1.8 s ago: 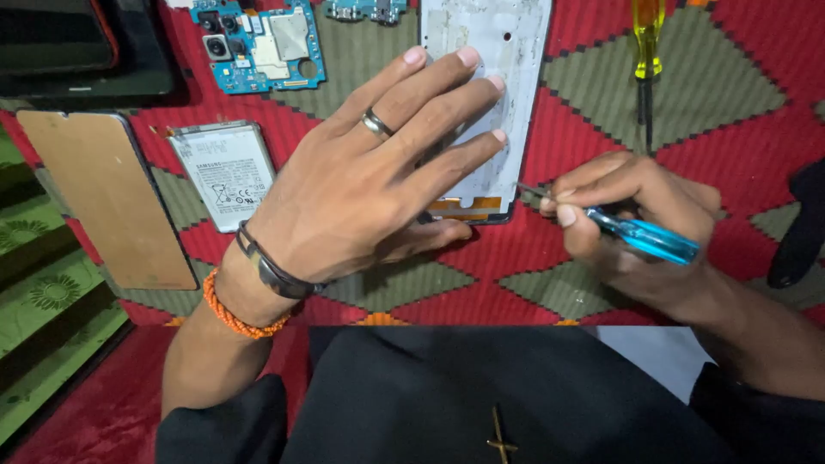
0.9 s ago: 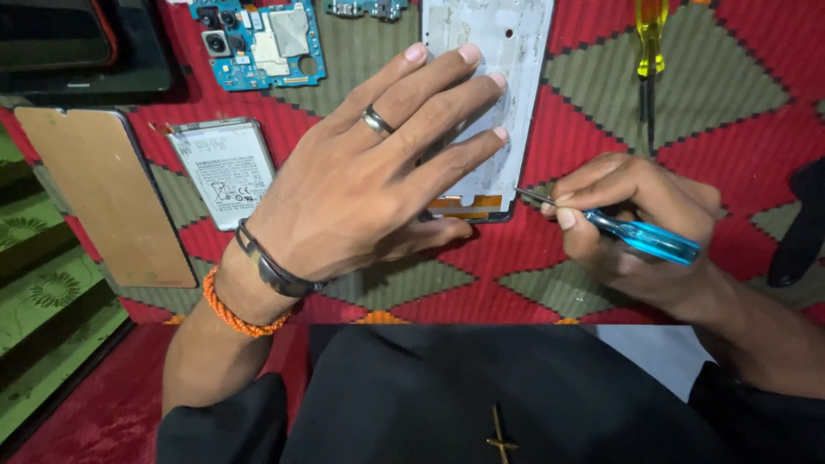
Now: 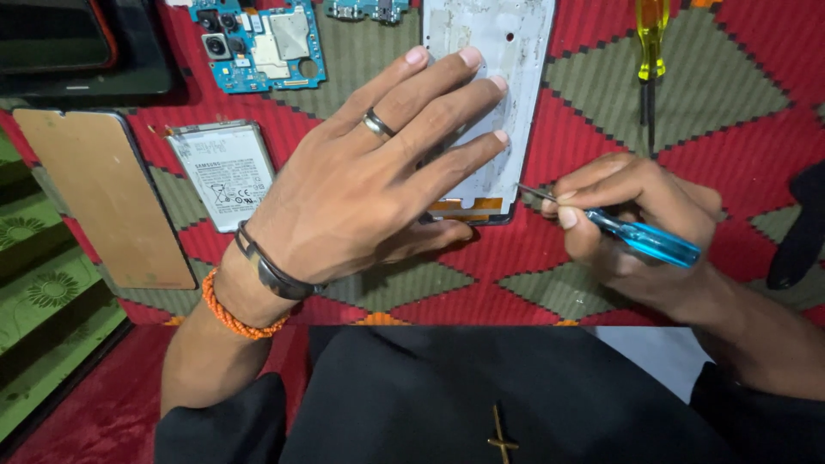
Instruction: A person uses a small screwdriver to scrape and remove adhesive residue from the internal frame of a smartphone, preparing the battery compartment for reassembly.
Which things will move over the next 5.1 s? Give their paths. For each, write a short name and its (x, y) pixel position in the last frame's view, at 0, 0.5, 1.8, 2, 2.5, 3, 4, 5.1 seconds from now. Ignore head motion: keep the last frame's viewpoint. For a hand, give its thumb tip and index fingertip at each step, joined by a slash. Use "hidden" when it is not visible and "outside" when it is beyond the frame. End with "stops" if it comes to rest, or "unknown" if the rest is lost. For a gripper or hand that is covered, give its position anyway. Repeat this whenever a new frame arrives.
small blue-handled screwdriver: (611, 224) (639, 230) (612, 182) (597, 189) stops
left hand: (493, 226)/(496, 133) (491, 218)/(514, 151) (473, 248)/(498, 81) (482, 228)/(492, 72) (475, 231)/(494, 67) (478, 234)/(497, 66) (493, 223)/(499, 71) (496, 230)/(500, 72)
right hand: (557, 211)/(574, 203) (579, 216)/(592, 207) (559, 166)/(584, 157) (544, 168)/(569, 158) (547, 175)/(569, 162) (541, 177)/(569, 164) (549, 169)/(573, 165) (551, 166)/(572, 161)

